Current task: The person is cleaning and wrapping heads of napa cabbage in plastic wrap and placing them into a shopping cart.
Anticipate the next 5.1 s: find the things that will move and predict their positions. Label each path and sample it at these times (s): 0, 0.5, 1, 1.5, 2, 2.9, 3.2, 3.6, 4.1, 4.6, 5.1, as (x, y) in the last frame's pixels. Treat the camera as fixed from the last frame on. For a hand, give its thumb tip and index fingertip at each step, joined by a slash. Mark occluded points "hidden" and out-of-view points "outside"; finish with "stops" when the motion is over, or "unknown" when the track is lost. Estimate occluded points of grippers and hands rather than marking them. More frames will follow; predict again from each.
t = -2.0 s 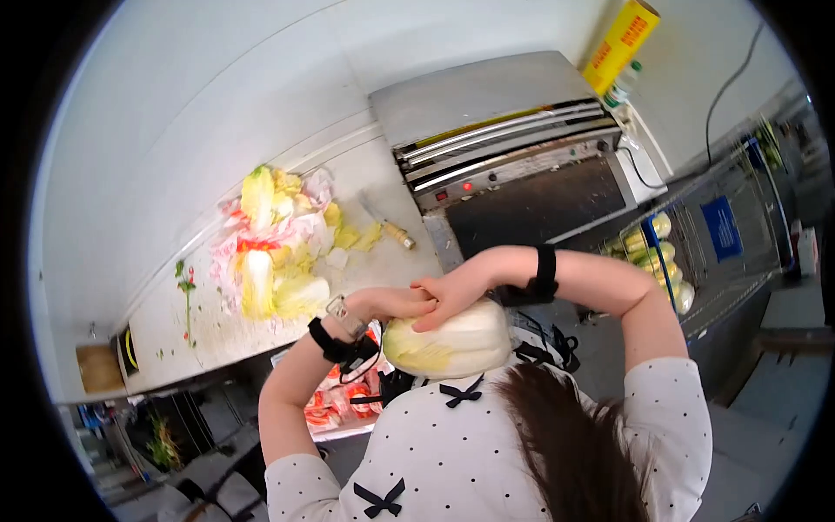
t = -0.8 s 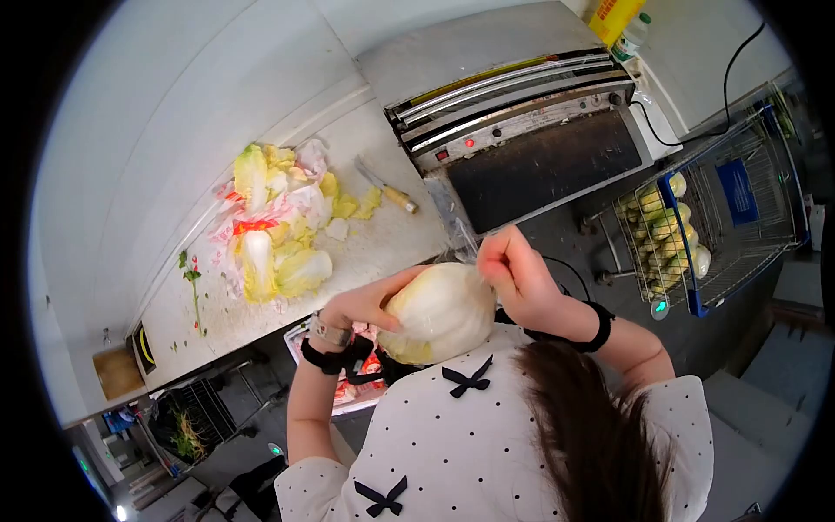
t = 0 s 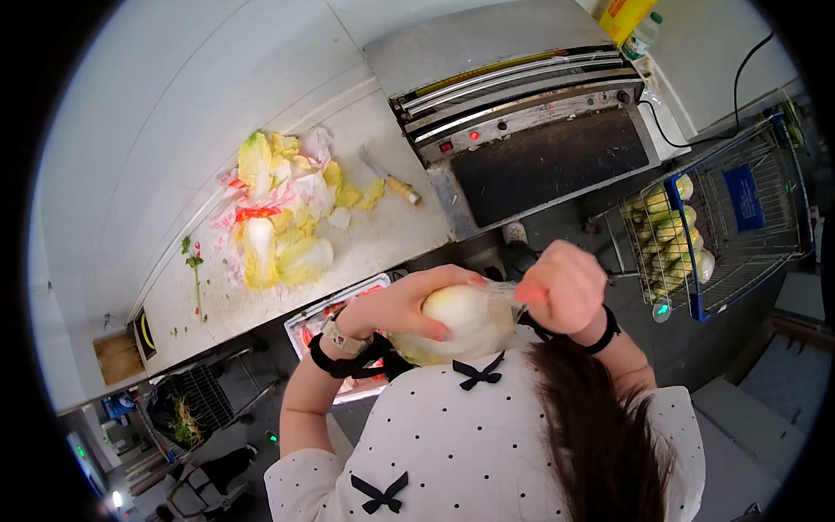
green-tipped napa cabbage: (457, 322) (480, 323) (482, 332) (418, 338) (441, 326) (451, 308) (586, 240) (771, 229) (791, 229) (734, 221) (731, 235)
left hand: (453, 341)/(481, 285) (473, 363)/(485, 264) (470, 368)/(490, 279) (440, 272)/(463, 275) (434, 254)/(442, 237) (450, 242)/(473, 268) (515, 232)/(526, 172) (780, 277)/(795, 186) (803, 210)/(786, 177) (743, 174)/(755, 194) (745, 183)/(744, 219)
right hand: (498, 284)/(528, 276) (461, 212)/(480, 213) (414, 280)/(425, 278) (447, 345)/(417, 334) (455, 273)/(434, 279) (492, 315)/(474, 245) (638, 238)/(574, 208) (782, 276)/(762, 211) (804, 290)/(778, 228) (784, 282)/(780, 268) (746, 257)/(757, 247)

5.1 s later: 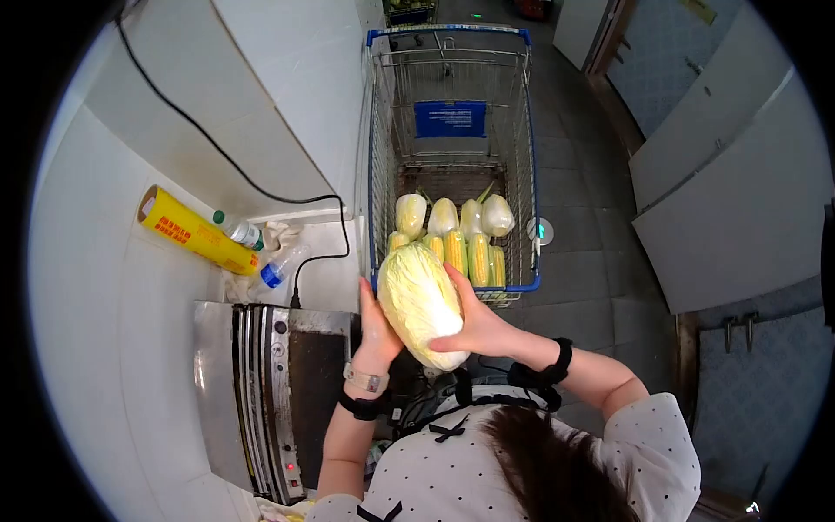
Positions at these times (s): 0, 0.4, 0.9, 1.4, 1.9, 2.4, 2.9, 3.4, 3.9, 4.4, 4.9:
green-tipped napa cabbage: (421, 304) (456, 166) (454, 204) (459, 213) (440, 227) (440, 227) (440, 227) (458, 213) (457, 210) (445, 179) (469, 168)
left hand: (359, 275)/(411, 265) (340, 213)/(348, 204) (315, 244)/(309, 250) (284, 302)/(278, 303) outside/(267, 521) outside outside/(303, 515) (300, 387)/(301, 386) (309, 319)/(304, 320) (450, 214)/(447, 185) (484, 232)/(445, 182)
right hand: (430, 346)/(447, 265) (461, 154)/(469, 156) (447, 197)/(466, 192) (453, 211)/(479, 207) (437, 241)/(430, 237) (361, 447)/(345, 432) (457, 331)/(458, 311) (442, 209)/(471, 190) (447, 198)/(472, 187) (471, 146)/(443, 157) (485, 149)/(485, 147)

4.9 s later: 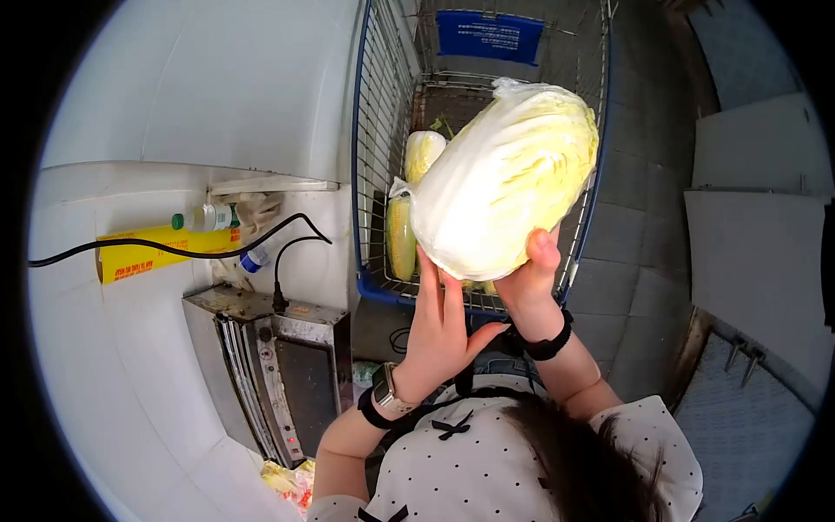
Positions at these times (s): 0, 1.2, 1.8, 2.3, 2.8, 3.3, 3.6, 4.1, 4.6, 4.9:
green-tipped napa cabbage: (502, 180) (355, 280) (320, 352) (292, 437) outside (344, 513) (311, 491) (317, 496) stops
yellow napa cabbage: (536, 176) (536, 176) (530, 174) (485, 172) (336, 443) (325, 491) (321, 508) (316, 518) outside outside
piece of clear plastic wrap: hidden hidden hidden (438, 163) (338, 405) (309, 495) (313, 515) outside outside outside
left hand: (497, 326)/(446, 262) (308, 277)/(358, 241) (294, 313)/(335, 301) (274, 445)/(283, 408) outside outside/(340, 513) (316, 490)/(311, 496) outside outside outside
right hand: (533, 233)/(538, 164) (471, 169)/(450, 165) (512, 185)/(540, 149) (497, 177)/(495, 147) (361, 485)/(315, 438) (319, 504)/(321, 489) outside/(310, 499) outside/(301, 509) outside outside/(307, 516)

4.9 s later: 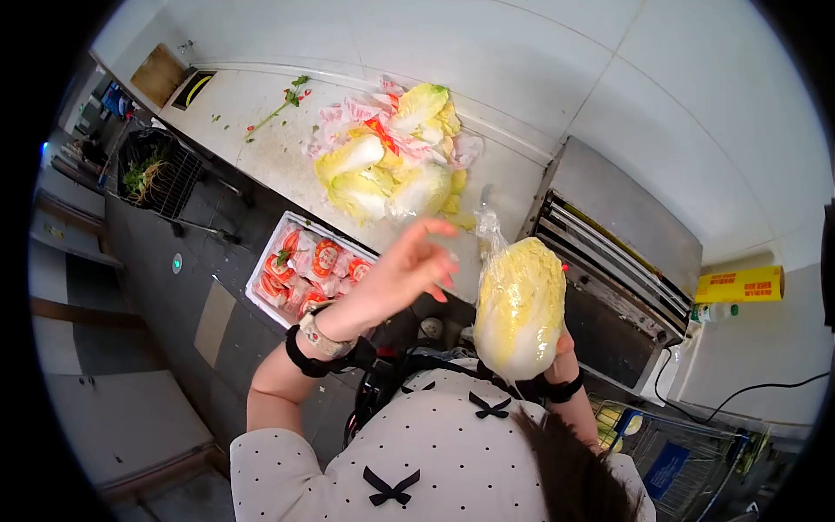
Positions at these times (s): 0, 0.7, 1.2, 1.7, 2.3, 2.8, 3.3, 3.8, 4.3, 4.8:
yellow napa cabbage: (521, 309) (524, 309) (505, 304) (499, 303) (479, 289) (478, 275) (510, 269) (522, 237) (489, 214) (506, 226)
piece of clear plastic wrap: (491, 232) (506, 231) (481, 242) (455, 282) (453, 287) (451, 302) (493, 308) (511, 318) (465, 301) (446, 291)
left hand: (451, 261)/(453, 240) (465, 257)/(465, 254) (474, 259)/(470, 250) (444, 291)/(456, 283) (436, 284)/(458, 280) (444, 338)/(465, 277) (473, 332)/(467, 306) (478, 359)/(472, 352) (452, 313)/(435, 292) (414, 263)/(416, 288)
right hand: (565, 341)/(521, 267) (588, 336)/(518, 273) (543, 335)/(518, 260) (524, 335)/(527, 257) (519, 309)/(512, 242) (524, 295)/(505, 228) (577, 276)/(520, 225) (561, 250)/(528, 215) (549, 227)/(509, 199) (538, 240)/(497, 210)

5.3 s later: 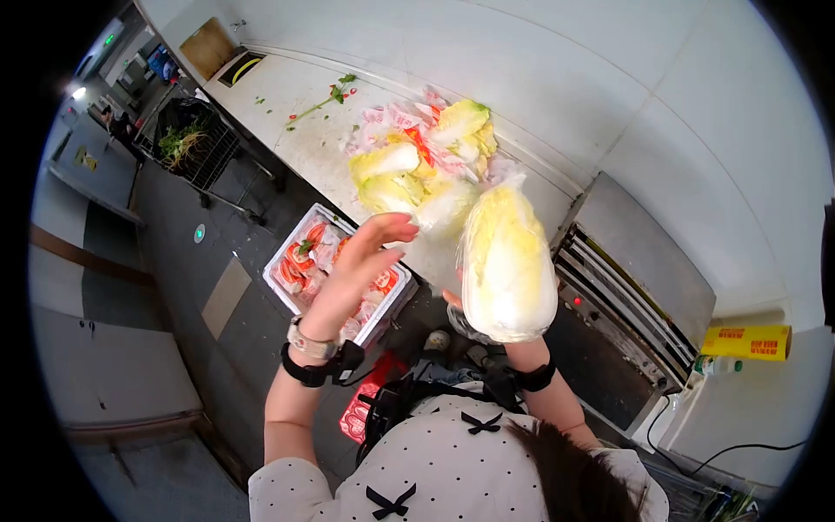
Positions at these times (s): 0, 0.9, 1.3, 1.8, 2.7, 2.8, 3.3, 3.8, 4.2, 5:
yellow napa cabbage: (508, 264) (438, 245) (395, 247) (352, 254) (343, 282) (336, 276) (329, 273) (318, 270) stops
piece of clear plastic wrap: (470, 313) (463, 268) (424, 260) (384, 244) (517, 147) (510, 142) hidden hidden hidden hidden
left hand: (403, 265)/(413, 228) (427, 240)/(436, 222) (382, 249)/(386, 232) (322, 259)/(347, 248) (316, 256)/(364, 266) (304, 254)/(351, 264) (292, 264)/(335, 262) (287, 262)/(326, 254) (287, 259)/(326, 250) (290, 256)/(327, 248)
right hand: (558, 262)/(492, 235) (491, 243)/(507, 221) (462, 231)/(463, 232) (405, 247)/(412, 252) (523, 136)/(522, 141) (530, 119)/(529, 116) (446, 186)/(461, 168) (408, 206)/(416, 203) (435, 195)/(441, 170) (454, 196)/(440, 204)

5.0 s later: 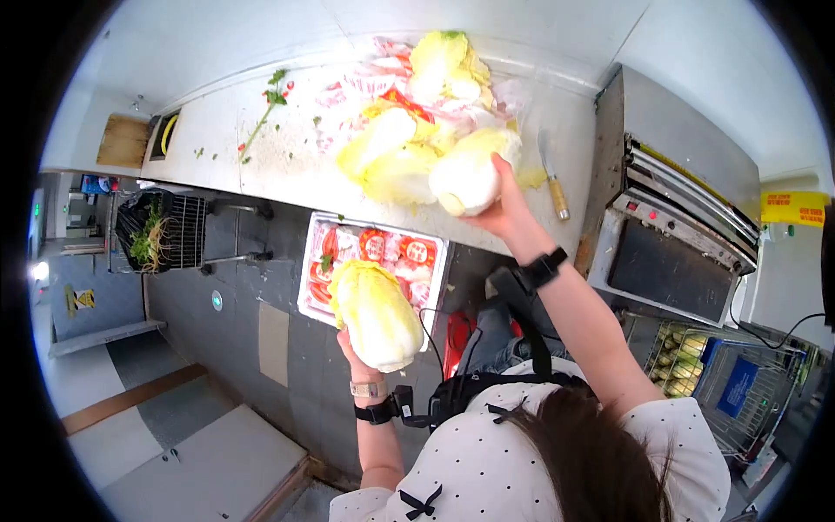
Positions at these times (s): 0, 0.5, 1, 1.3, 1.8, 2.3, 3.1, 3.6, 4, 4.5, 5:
green-tipped napa cabbage: (472, 172) (563, 165) (605, 167) (592, 155) (476, 151) (391, 157) (369, 148) (367, 158) (393, 168) (383, 161) (380, 178)
yellow napa cabbage: (376, 315) (431, 242) (474, 153) (481, 153) (493, 151) (493, 151) (493, 151) hidden hidden hidden hidden
left hand: (338, 322)/(371, 282) (412, 240)/(414, 221) (480, 180)/(454, 151) (505, 138)/(467, 115) (454, 146)/(462, 126) (343, 148)/(379, 128) (308, 140)/(354, 117) (318, 150)/(358, 128) (340, 172)/(364, 147) (367, 166)/(352, 148) (363, 178)/(343, 158)
right hand: (493, 153)/(472, 164) (617, 162)/(555, 138) (648, 184)/(626, 162) (616, 169)/(617, 122) (569, 263)/(575, 200) (447, 226)/(447, 222) (481, 205)/(473, 185) (439, 195)/(445, 179) (491, 101)/(491, 103) (459, 193)/(456, 166) (460, 199)/(462, 181)

